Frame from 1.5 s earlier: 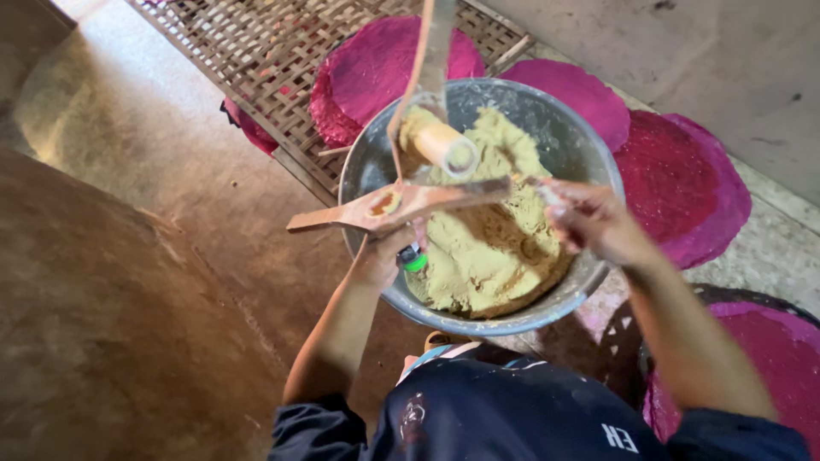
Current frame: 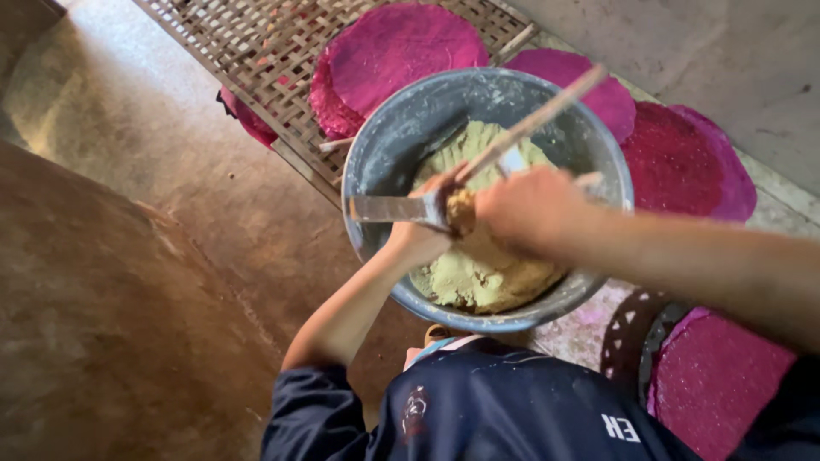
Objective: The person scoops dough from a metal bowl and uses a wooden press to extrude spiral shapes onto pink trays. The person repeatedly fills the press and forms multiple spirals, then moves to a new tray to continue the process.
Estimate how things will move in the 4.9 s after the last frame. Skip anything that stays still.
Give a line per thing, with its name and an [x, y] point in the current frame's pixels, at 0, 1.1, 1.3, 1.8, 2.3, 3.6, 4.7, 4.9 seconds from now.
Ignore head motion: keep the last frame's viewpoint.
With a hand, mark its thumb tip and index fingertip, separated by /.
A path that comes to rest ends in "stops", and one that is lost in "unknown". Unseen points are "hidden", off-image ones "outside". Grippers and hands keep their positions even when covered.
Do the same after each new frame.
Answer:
wooden press barrel half with green nozzle: [442, 210] [412, 191] [447, 216] [437, 216] [408, 197] [593, 290] [672, 380] [679, 374]
wooden press plunger half: [506, 141] [438, 106] [500, 146] [505, 155] [440, 109] outside [732, 384] [738, 377]
long thin dough spatula: [564, 186] [504, 209] [597, 189] [593, 207] [468, 194] [433, 203] stops
left hand: [467, 227]/[463, 164] [415, 173]/[405, 128] [460, 225]/[454, 174] [462, 231]/[458, 181] [428, 194]/[414, 162] [618, 335]/[630, 307] [661, 264]/[695, 260] [662, 265]/[678, 258]
right hand: [508, 217]/[508, 217] [527, 224]/[511, 213] [510, 222]/[515, 224] [523, 233]/[522, 226] [484, 220]/[464, 189] [814, 355]/outside [766, 456]/outside [779, 452]/outside

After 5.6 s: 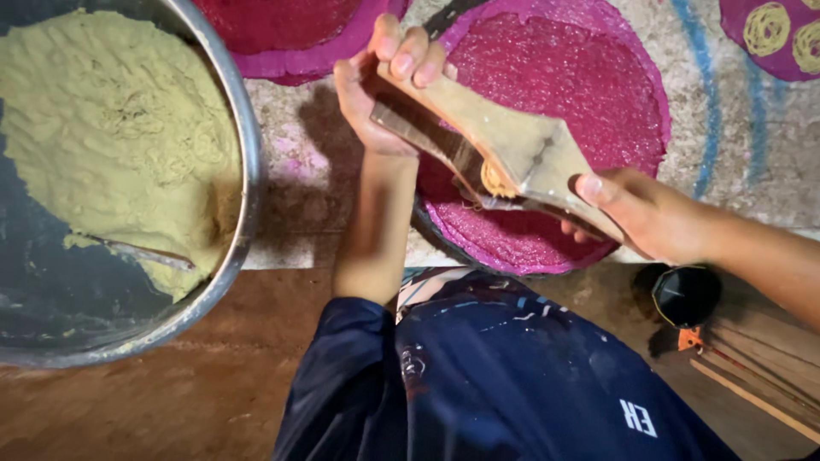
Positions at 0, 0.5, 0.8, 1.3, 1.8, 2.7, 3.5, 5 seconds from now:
wooden press barrel half with green nozzle: [477, 177] [482, 180] [511, 157] [513, 143] [512, 157] [491, 135] [493, 117] [626, 140]
wooden press plunger half: [528, 151] [532, 154] [560, 128] [561, 121] [575, 139] [528, 106] [526, 87] [684, 147]
black round tray with pink liner: [538, 134] [538, 134] [538, 134] [538, 134] [538, 134] [538, 134] [538, 134] [538, 157]
left hand: [341, 73]/[384, 63] [349, 54]/[392, 59] [388, 32]/[420, 38] [458, 165]/[468, 120] [428, 171]/[442, 146] [377, 8]/[410, 16] outside [420, 195]/[393, 149]
right hand: [592, 182]/[577, 232] [598, 182]/[587, 235] [622, 160]/[607, 203] [603, 157]/[585, 189] [632, 188]/[572, 208] [567, 126]/[565, 176] [566, 106]/[569, 166] [725, 209]/[636, 179]

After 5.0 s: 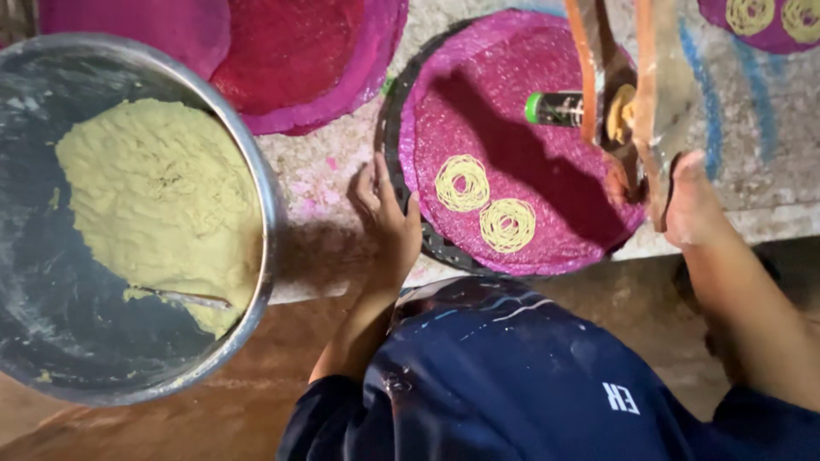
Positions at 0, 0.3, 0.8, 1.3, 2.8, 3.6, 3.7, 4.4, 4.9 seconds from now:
wooden press barrel half with green nozzle: [600, 113] [628, 127] [504, 148] [451, 115] [452, 65] [513, 56] [502, 54] [534, 35] [537, 29]
wooden press plunger half: [659, 109] [690, 126] [550, 125] [474, 90] [471, 38] [533, 28] [523, 28] [548, 6] [560, 4]
left hand: [414, 197]/[380, 158] [458, 222]/[471, 188] [388, 76]/[457, 41] [333, 25]/[373, 40] [413, 53]/[447, 59] outside outside outside outside
right hand: [706, 163]/[622, 149] [728, 186]/[631, 171] [594, 150]/[577, 197] [513, 98]/[533, 142] [514, 52]/[533, 77] [575, 31]/[578, 73] [569, 32]/[574, 71] [594, 7]/[594, 51] [611, 8]/[614, 48]

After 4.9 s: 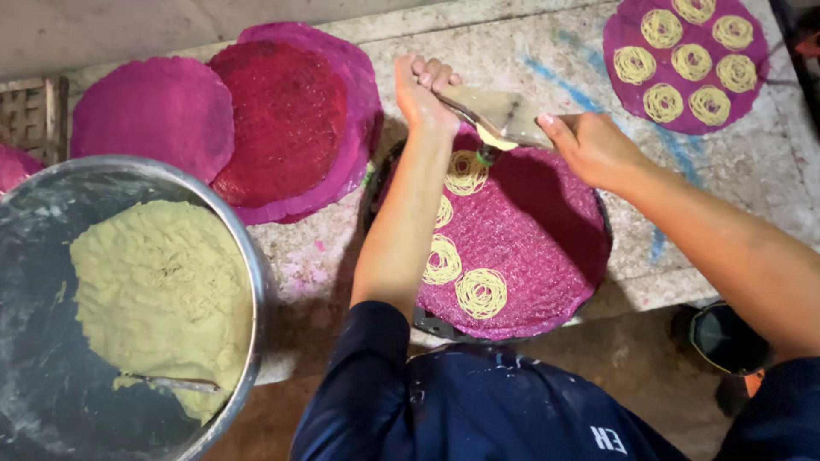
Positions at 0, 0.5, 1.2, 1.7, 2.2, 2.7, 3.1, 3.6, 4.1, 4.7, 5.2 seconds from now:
wooden press barrel half with green nozzle: [491, 134] [506, 119] [556, 139] outside outside outside outside outside outside [103, 440] [50, 454]
wooden press plunger half: [506, 115] [527, 101] [586, 124] outside outside outside outside outside outside [22, 363] outside
long thin dough spatula: [173, 382] [173, 382] [173, 382] [173, 382] [173, 382] [173, 382] [137, 373] hidden hidden [34, 456] [61, 428]
left hand: [407, 51]/[418, 70] [447, 125]/[463, 133] [483, 175]/[483, 97] outside [299, 456]/[315, 443] outside outside outside [41, 460]/outside [131, 426]/[23, 422] [81, 420]/outside
right hand: [546, 118]/[558, 144] [562, 119]/[567, 147] [600, 180]/[593, 184] outside/[524, 442] [354, 415]/[348, 393] [144, 399]/[143, 382] [166, 348]/[156, 338] [116, 384]/[109, 380] [223, 358]/[219, 361] [90, 414]/[84, 399] [148, 379]/[104, 379]

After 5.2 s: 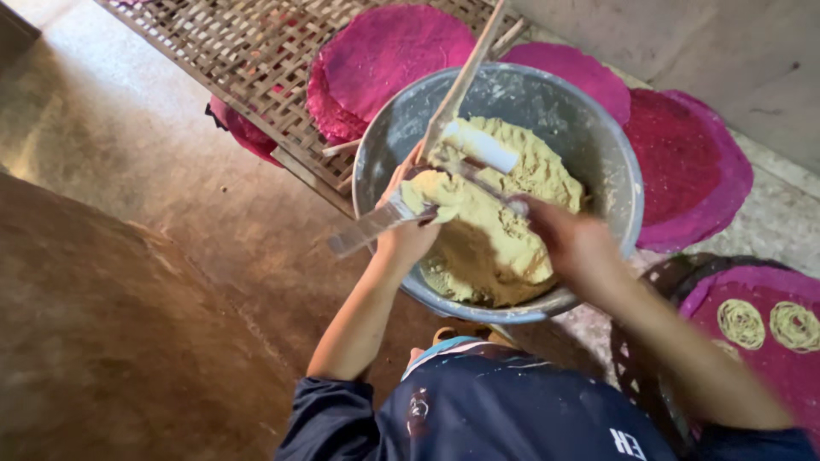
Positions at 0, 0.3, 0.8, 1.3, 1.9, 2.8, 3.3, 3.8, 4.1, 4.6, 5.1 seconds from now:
wooden press barrel half with green nozzle: [416, 199] [426, 174] [426, 196] [417, 206] [399, 193] [403, 162] [568, 302] [647, 366] [650, 368] outside [754, 339]
wooden press plunger half: [446, 118] [440, 102] [459, 118] [451, 157] [426, 124] [447, 80] [790, 347] [714, 418] [706, 381] outside outside
long thin dough spatula: [502, 199] [491, 239] [526, 215] [541, 213] [506, 198] [411, 181] stops
black round tray with pink liner: [756, 365] [756, 365] [756, 365] [756, 365] [756, 365] [756, 365] [756, 365] [756, 365] [756, 365] [632, 330] [638, 329]
left hand: [449, 201]/[427, 150] [440, 189]/[439, 149] [440, 193]/[420, 138] [445, 222]/[437, 180] [438, 196]/[417, 147] [435, 189]/[436, 152] [586, 343]/[598, 309] [678, 423]/[699, 398] [665, 402]/[694, 370] [539, 345]/[533, 294] [605, 230]/[619, 213]
right hand: [532, 225]/[517, 199] [509, 257]/[495, 233] [543, 227]/[530, 217] [572, 224]/[558, 213] [563, 218]/[530, 197] [511, 230]/[507, 190] [758, 368]/[775, 297] [711, 432]/[737, 400] [743, 459]/[711, 355] outside/[817, 415] outside/[742, 394]

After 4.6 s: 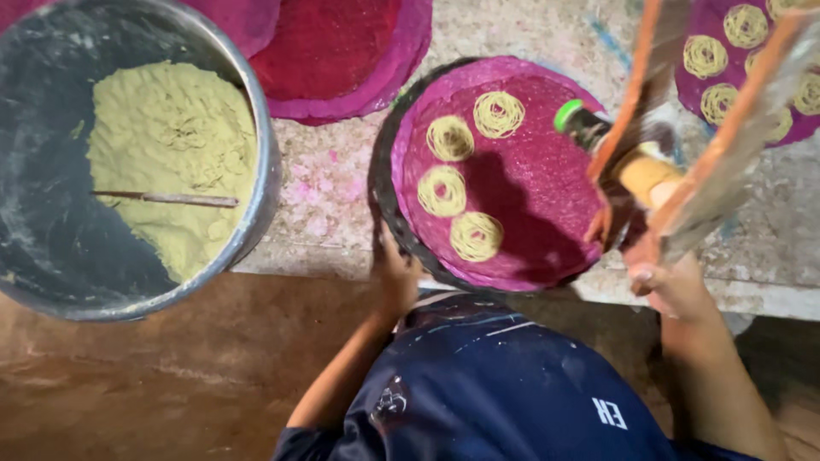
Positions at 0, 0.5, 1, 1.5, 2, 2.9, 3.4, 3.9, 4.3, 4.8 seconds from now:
wooden press barrel half with green nozzle: [612, 160] [555, 149] [526, 174] [513, 148] [523, 134] [519, 123] [574, 107] [556, 122] [505, 143] [506, 129]
wooden press plunger half: [702, 192] [623, 156] [580, 141] [545, 123] [556, 109] [556, 101] [628, 103] [617, 113] [537, 119] [530, 103]
left hand: [414, 256]/[380, 216] [410, 101]/[413, 72] [466, 65]/[488, 51] [445, 59]/[456, 49] [444, 45]/[462, 36] [483, 122]/[488, 122] [480, 184]/[490, 160] [301, 100]/[295, 58] [420, 45]/[447, 55] [426, 38]/[446, 50]
right hand: [625, 269]/[619, 196] [641, 227]/[573, 200] [613, 180]/[574, 224] [579, 145]/[576, 200] [587, 129]/[595, 188] [588, 129]/[580, 171] [661, 151]/[593, 167] [617, 147]/[596, 185] [572, 140]/[573, 191] [560, 121]/[561, 161]

